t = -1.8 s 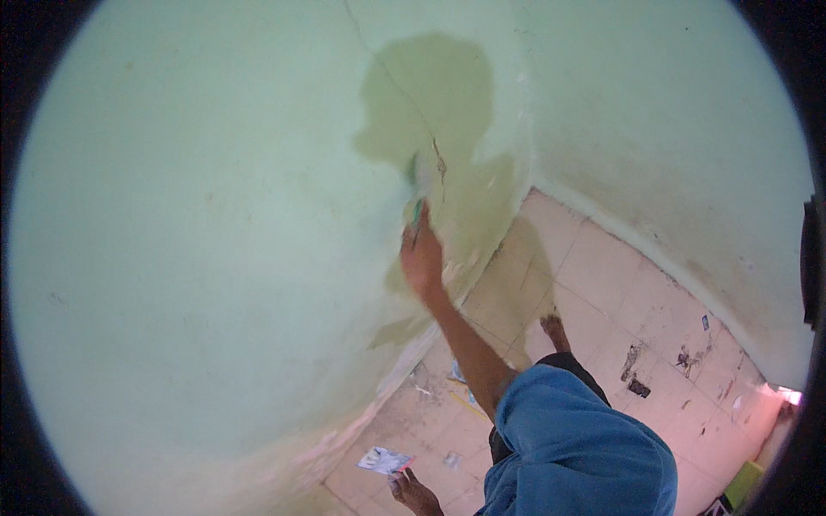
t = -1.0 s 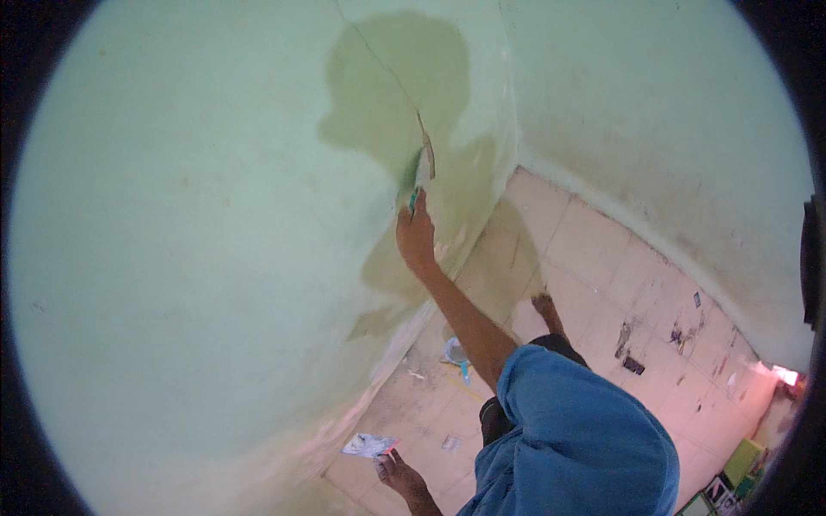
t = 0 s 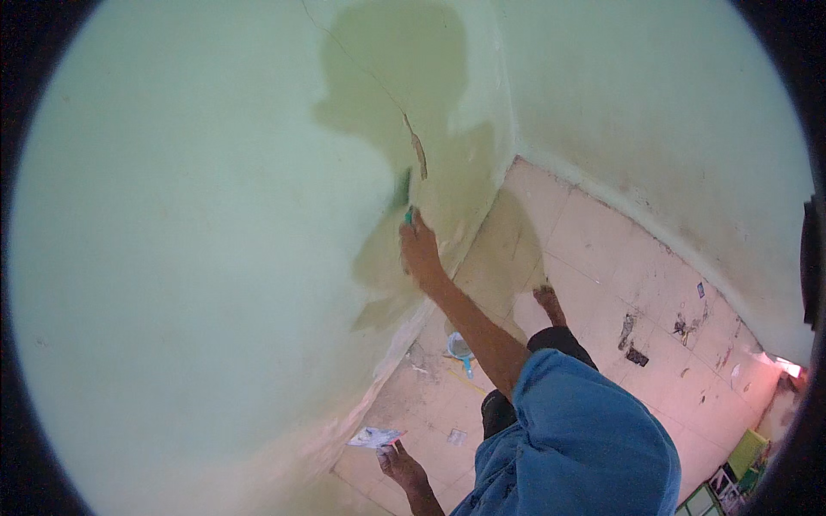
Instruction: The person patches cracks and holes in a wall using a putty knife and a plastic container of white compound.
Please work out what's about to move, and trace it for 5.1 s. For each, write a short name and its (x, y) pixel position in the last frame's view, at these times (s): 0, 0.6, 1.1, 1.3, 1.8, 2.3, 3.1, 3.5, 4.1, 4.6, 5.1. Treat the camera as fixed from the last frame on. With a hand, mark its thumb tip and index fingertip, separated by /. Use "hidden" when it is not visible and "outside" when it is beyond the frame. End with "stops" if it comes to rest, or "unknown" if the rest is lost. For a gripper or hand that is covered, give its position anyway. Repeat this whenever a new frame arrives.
green-handled putty knife: (412, 203) (414, 152) (411, 135) (400, 150) (391, 126) (402, 107) (385, 85) (404, 98) (466, 129) (454, 127) (418, 133)
flat metal scraper with red grip: (376, 439) (377, 426) (375, 421) (377, 423) (376, 419) (374, 416) (384, 403) (383, 398) (381, 403) (389, 408) (391, 414)
left hand: (385, 444)/(384, 439) (389, 439)/(386, 431) (389, 436)/(385, 428) (391, 435)/(384, 425) (388, 432)/(389, 428) (388, 430)/(384, 422) (399, 417)/(395, 409) (395, 410)/(393, 404) (395, 415)/(390, 406) (396, 422)/(391, 411) (397, 421)/(396, 417)
right hand: (404, 228)/(413, 213) (396, 186)/(416, 159) (392, 177)/(411, 152) (397, 171)/(416, 146) (381, 169)/(398, 139) (386, 144)/(405, 118) (379, 120)/(395, 89) (397, 145)/(409, 111) (468, 165)/(471, 132) (470, 155)/(464, 124) (448, 172)/(439, 146)

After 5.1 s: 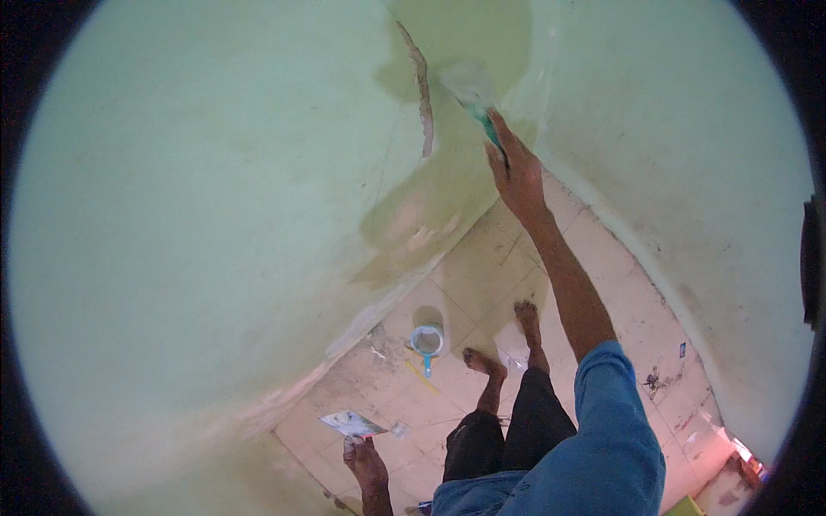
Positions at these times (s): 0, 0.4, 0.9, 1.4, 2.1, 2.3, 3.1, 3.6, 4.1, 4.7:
green-handled putty knife: (476, 103) (451, 119) (423, 104) (428, 70) (475, 257) (485, 245) (424, 307) (405, 300) (275, 305) (272, 299)
flat metal scraper with red grip: (352, 424) (356, 418) (348, 383) (347, 411) (343, 414) (373, 360) (483, 317) (517, 275) (442, 143) (450, 115)
left hand: (357, 434)/(357, 428) (360, 430)/(360, 427) (349, 403)/(352, 394) (345, 427)/(347, 417) (347, 430)/(349, 420) (382, 382)/(382, 374) (451, 342)/(447, 332) (422, 326)/(416, 316) (302, 305)/(294, 317) (298, 303)/(291, 315)
right hand: (495, 163)/(498, 128) (464, 186)/(463, 151) (435, 188)/(442, 140) (465, 153)/(466, 106) (493, 263)/(488, 236) (505, 270)/(504, 245) (485, 308)/(472, 313) (528, 260)/(493, 261) (455, 147)/(460, 121) (459, 120)/(485, 101)

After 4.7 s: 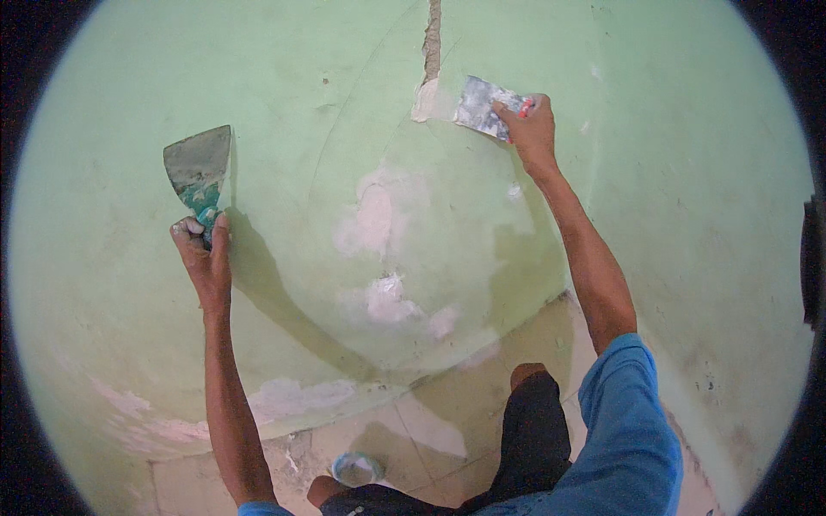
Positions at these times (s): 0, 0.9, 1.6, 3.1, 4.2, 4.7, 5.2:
green-handled putty knife: (200, 181) (202, 177) (205, 176) (349, 324) (354, 337) (194, 228) (191, 235)
flat metal scraper with red grip: (490, 108) (512, 106) (447, 171) (413, 222) (540, 155) (503, 64) (524, 85)
left hand: (221, 219)/(204, 229) (223, 215)/(205, 224) (224, 216)/(206, 224) (333, 353)/(345, 358) (328, 389)/(324, 362) (202, 265)/(209, 263) (200, 267)/(205, 260)
right hand: (499, 109)/(529, 105) (543, 130)/(538, 102) (475, 180)/(452, 149) (424, 229)/(410, 221) (537, 184)/(531, 173) (521, 74)/(501, 54) (544, 98)/(519, 72)

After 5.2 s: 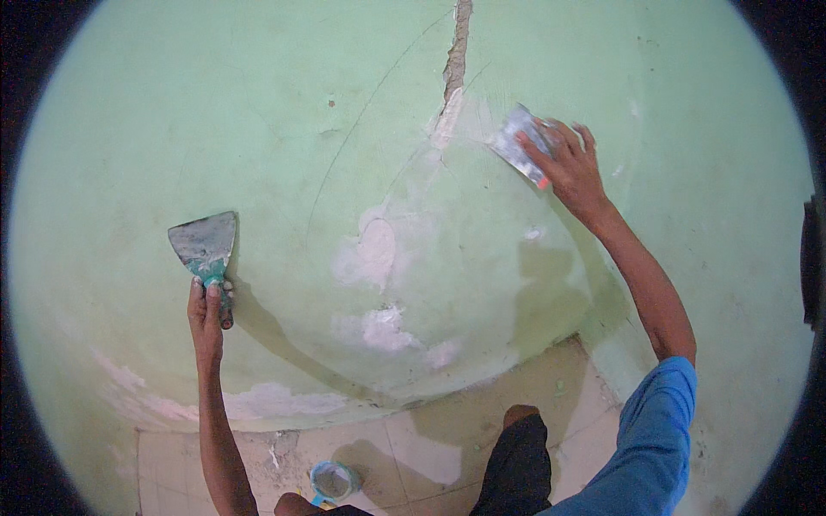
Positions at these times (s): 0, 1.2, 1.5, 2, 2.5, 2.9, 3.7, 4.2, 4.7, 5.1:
green-handled putty knife: (206, 255) (220, 298) (262, 452) (326, 495) outside (349, 473) (394, 398) (401, 396) (419, 425) (406, 431)
flat metal scraper with red grip: (524, 144) (410, 295) (462, 437) (507, 403) (507, 443) (496, 458) (443, 483) (443, 478) (471, 500) (477, 501)
blue plastic dipper of compound: (333, 482) (333, 482) (333, 482) (333, 482) (392, 480) (442, 495) (439, 486) (440, 485) (461, 508) (453, 509)
left hand: (211, 284)/(217, 277) (222, 319)/(231, 311) (284, 463)/(282, 465) (346, 508)/(330, 501) outside (372, 478)/(372, 482) (415, 419)/(413, 415) (417, 417)/(411, 413) (440, 441)/(436, 436) (432, 446)/(425, 442)
right hand: (546, 159)/(518, 132) (422, 318)/(414, 303) (468, 428)/(468, 426) (517, 395)/(516, 397) (519, 434)/(516, 434) (505, 460)/(504, 454) (465, 486)/(451, 483) (460, 478)/(446, 474) (485, 497)/(478, 494) (485, 509)/(488, 505)

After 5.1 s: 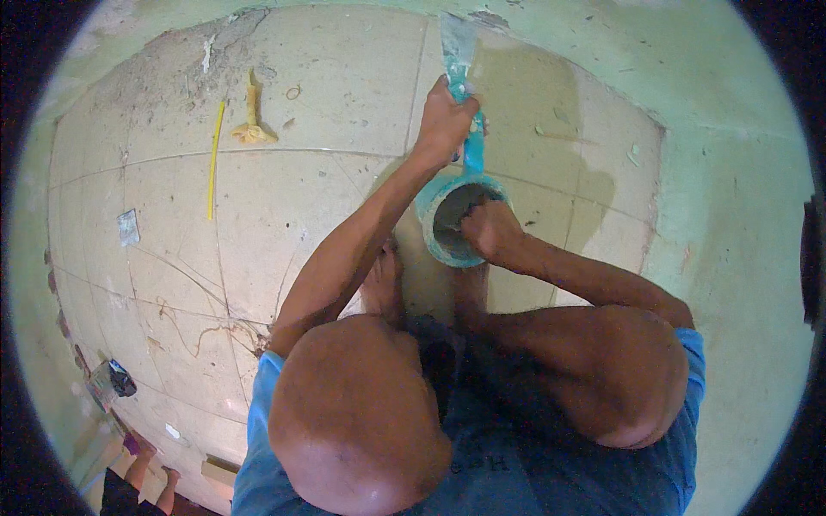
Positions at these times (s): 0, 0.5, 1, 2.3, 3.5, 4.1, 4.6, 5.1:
green-handled putty knife: (457, 59) (385, 73) (372, 83) (359, 88) (193, 110) (474, 74) (469, 61) (460, 61)
flat metal scraper with red grip: (465, 219) hidden hidden hidden (496, 62) (570, 93) (547, 40) (528, 18)
blue plastic dipper of compound: (461, 219) (486, 196) (490, 174) (481, 151) (378, 54) stops
left hand: (480, 102)/(471, 91) (430, 97)/(420, 93) (416, 102)/(406, 99) (406, 105)/(401, 105) (222, 123)/(219, 125) (465, 90)/(468, 118) (448, 94)/(458, 96) (426, 87)/(431, 85)
right hand: (469, 238)/(475, 234) (459, 213)/(467, 207) (471, 203)/(476, 205) (473, 212)/(479, 212) (513, 101)/(502, 82) (572, 75)/(573, 62) (575, 70)/(570, 20) (566, 50)/(562, 20)

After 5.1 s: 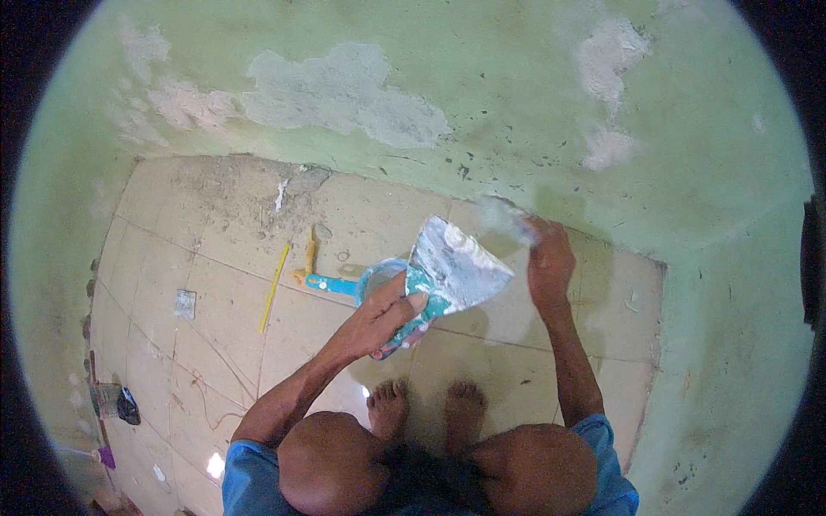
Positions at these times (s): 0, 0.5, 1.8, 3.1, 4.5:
green-handled putty knife: (444, 275) (442, 258) (427, 256) (117, 169) (109, 130)
flat metal scraper with red grip: (508, 221) (502, 268) (516, 262) hidden hidden
left hand: (417, 296)/(426, 290) (405, 275)/(432, 235) (406, 285)/(410, 290) (78, 193)/(76, 211) (73, 152)/(67, 176)
right hand: (539, 242)/(534, 217) (500, 287)/(497, 266) (526, 273)/(519, 259) unknown

